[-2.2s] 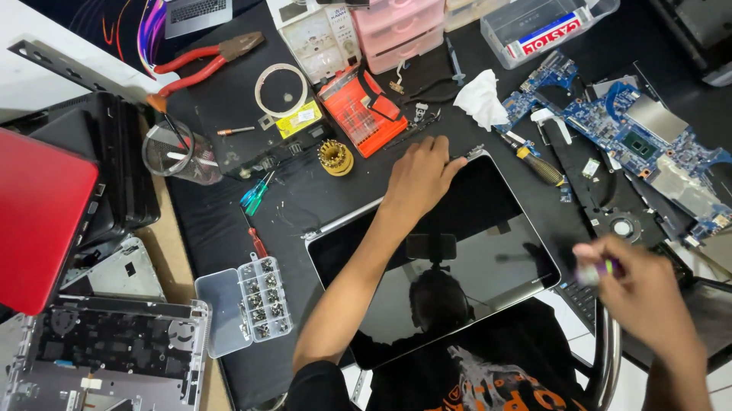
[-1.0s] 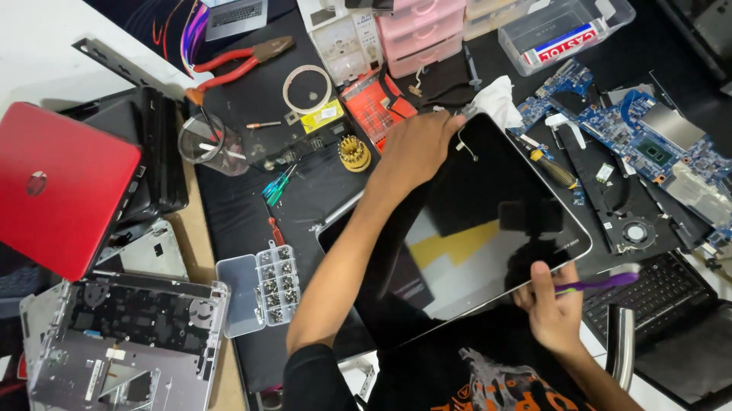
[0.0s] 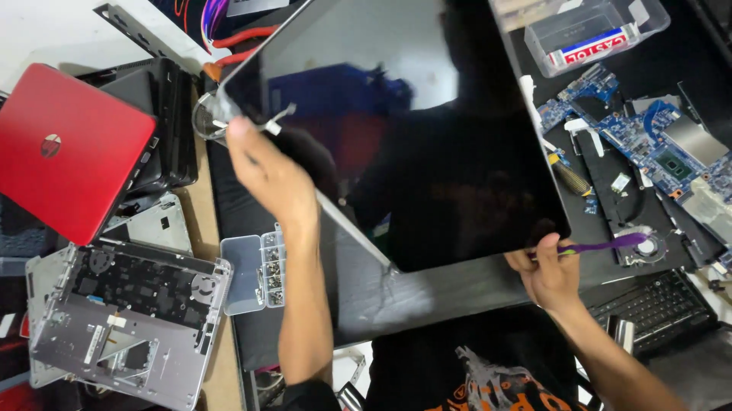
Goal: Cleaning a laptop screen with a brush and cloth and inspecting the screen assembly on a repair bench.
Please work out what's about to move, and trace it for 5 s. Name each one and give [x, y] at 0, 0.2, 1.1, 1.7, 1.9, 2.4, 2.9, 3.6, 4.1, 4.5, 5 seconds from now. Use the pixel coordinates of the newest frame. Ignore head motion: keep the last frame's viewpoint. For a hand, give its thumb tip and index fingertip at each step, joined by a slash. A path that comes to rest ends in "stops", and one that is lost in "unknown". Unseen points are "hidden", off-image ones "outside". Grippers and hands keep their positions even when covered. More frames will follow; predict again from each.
laptop screen assembly: [400, 120] [402, 132] [422, 191] [423, 192] [422, 192] [422, 197] [430, 202] [430, 207] [432, 214] [438, 221] [437, 222]
purple toothbrush: [586, 248] [633, 210] [544, 72] [530, 91] [523, 95] [525, 97] [526, 109] [524, 113] [508, 130] [505, 137] [427, 188]
left hand: [240, 127]/[251, 114] [241, 188]/[228, 167] [362, 295]/[391, 303] [358, 298]/[373, 322] [346, 284]/[342, 304] [309, 185]/[279, 169] [309, 177]/[309, 162] [312, 184]/[313, 169] [318, 188]/[318, 174] [319, 194]/[323, 182] [346, 186]/[339, 168]
right hand: [556, 231]/[532, 259] [586, 188]/[560, 196] [517, 73]/[535, 110] [510, 86]/[522, 118] [506, 86]/[524, 121] [512, 88]/[520, 117] [526, 109]/[528, 120] [516, 106]/[521, 122] [499, 128]/[501, 125] [492, 134]/[489, 125] [432, 188]/[428, 184]

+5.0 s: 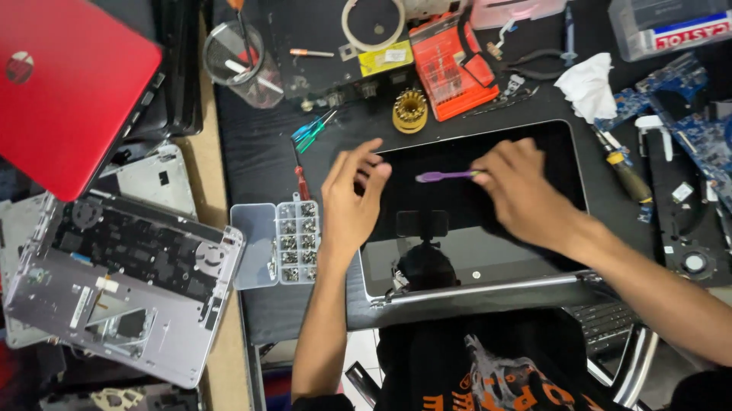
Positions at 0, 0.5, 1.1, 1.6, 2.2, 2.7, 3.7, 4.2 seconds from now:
purple toothbrush: [469, 175] [350, 176] [358, 142] [347, 133] stops
white cleaning cloth: [588, 88] [594, 79] [616, 70] [421, 212] [356, 226] [353, 192] [346, 185] [341, 213]
left hand: [386, 165]/[379, 143] [347, 157]/[363, 160] [358, 144]/[363, 124] [351, 149]/[354, 145] [345, 169]/[354, 156] [343, 171]/[354, 162] [342, 167]/[355, 161] [333, 166]/[346, 144]
right hand: [480, 178]/[475, 172] [580, 93]/[614, 58] [621, 78]/[628, 41] [435, 211]/[420, 206] [374, 231]/[372, 227] [369, 189]/[364, 186] [367, 197]/[353, 184] [367, 219]/[351, 208]

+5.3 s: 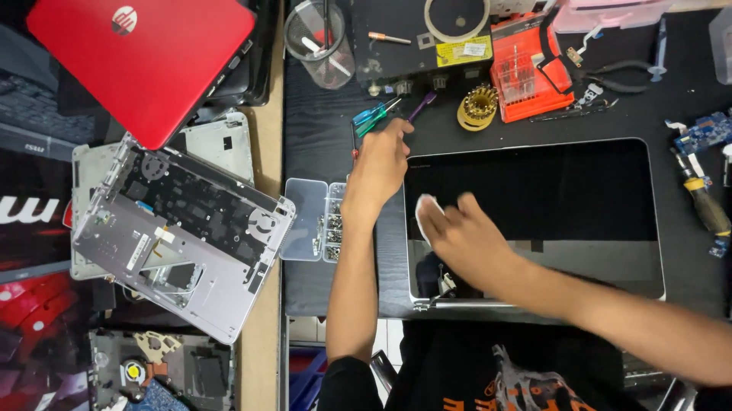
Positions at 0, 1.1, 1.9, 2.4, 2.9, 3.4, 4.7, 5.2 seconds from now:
white cleaning cloth: [427, 216] [415, 207] [419, 222] [427, 284] [443, 292] [432, 269] [411, 234] [422, 274]
left hand: [395, 153]/[411, 133] [400, 156]/[416, 148] [402, 157]/[415, 151] [407, 165]/[418, 152] [406, 160]/[419, 151] [424, 169]/[426, 164] [439, 309]/[443, 299] [439, 295]/[437, 303]
right hand: [438, 225]/[424, 217] [429, 214]/[415, 206] [437, 228]/[419, 227] [439, 286]/[423, 290] [457, 287]/[445, 302] [448, 271]/[427, 275] [429, 249]/[421, 247] [439, 282]/[428, 282]

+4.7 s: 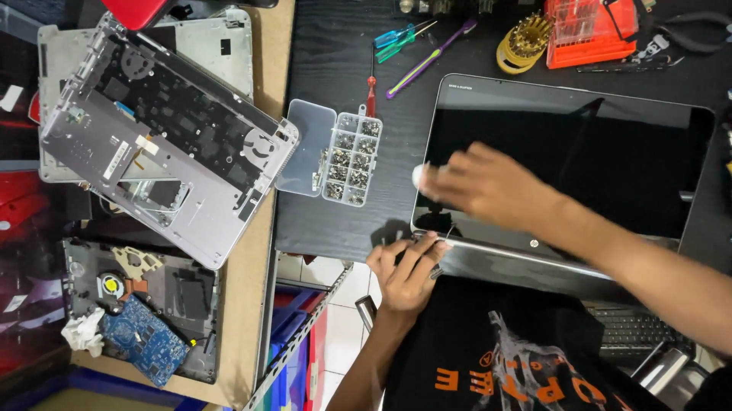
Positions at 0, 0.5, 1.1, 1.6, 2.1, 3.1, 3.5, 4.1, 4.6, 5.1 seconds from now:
white cleaning cloth: [422, 177] [428, 221] [433, 184] [496, 225] [458, 204] [487, 199] [445, 195] [460, 215] [463, 227] [430, 212]
right hand: [440, 196]/[431, 192] [446, 232]/[434, 230] [441, 190]/[429, 190] [525, 239]/[479, 237] [464, 234]/[450, 232] [504, 227]/[478, 225] [459, 226]/[434, 224] [457, 220]/[453, 191] [467, 234]/[468, 232] [433, 226]/[432, 230]

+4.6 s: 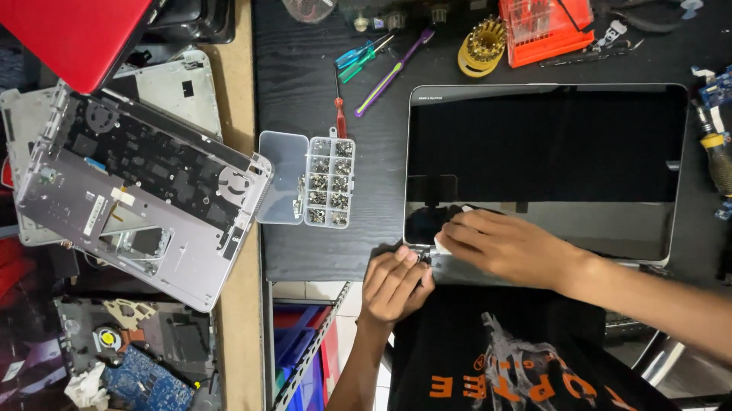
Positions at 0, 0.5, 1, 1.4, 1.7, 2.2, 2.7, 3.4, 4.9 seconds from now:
white cleaning cloth: [446, 239] [411, 229] [406, 185] [497, 237] [417, 221] [421, 237] [404, 157] [443, 241] [501, 233]
right hand: [450, 246]/[451, 243] [415, 243]/[415, 246] [415, 193]/[406, 189] [526, 251]/[493, 250] [427, 242]/[414, 236] [441, 254]/[420, 238] [418, 177]/[401, 158] [464, 264]/[438, 241] [530, 246]/[498, 247]

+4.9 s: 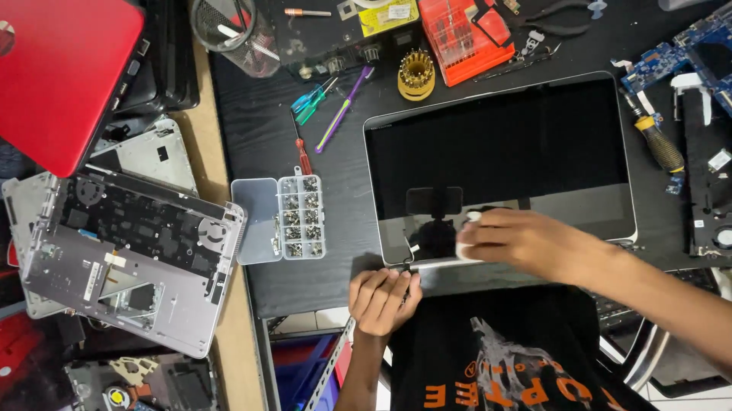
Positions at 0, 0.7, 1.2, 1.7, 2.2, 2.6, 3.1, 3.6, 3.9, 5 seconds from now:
white cleaning cloth: [467, 240] [436, 247] [483, 246] [420, 146] [439, 188] [371, 122] [440, 233] [456, 203] [438, 203] [453, 201]
left hand: [414, 272]/[407, 277] [412, 286]/[411, 283] [429, 250]/[425, 250] [409, 210]/[403, 184] [402, 216]/[396, 183] stops
right hand: [496, 248]/[465, 254] [455, 258]/[437, 262] [513, 243]/[481, 252] [428, 153]/[426, 154] [459, 202]/[442, 187] [379, 132]/[366, 123] [453, 245]/[434, 237] [471, 214]/[457, 210] [464, 220]/[436, 200] [494, 220]/[450, 203]

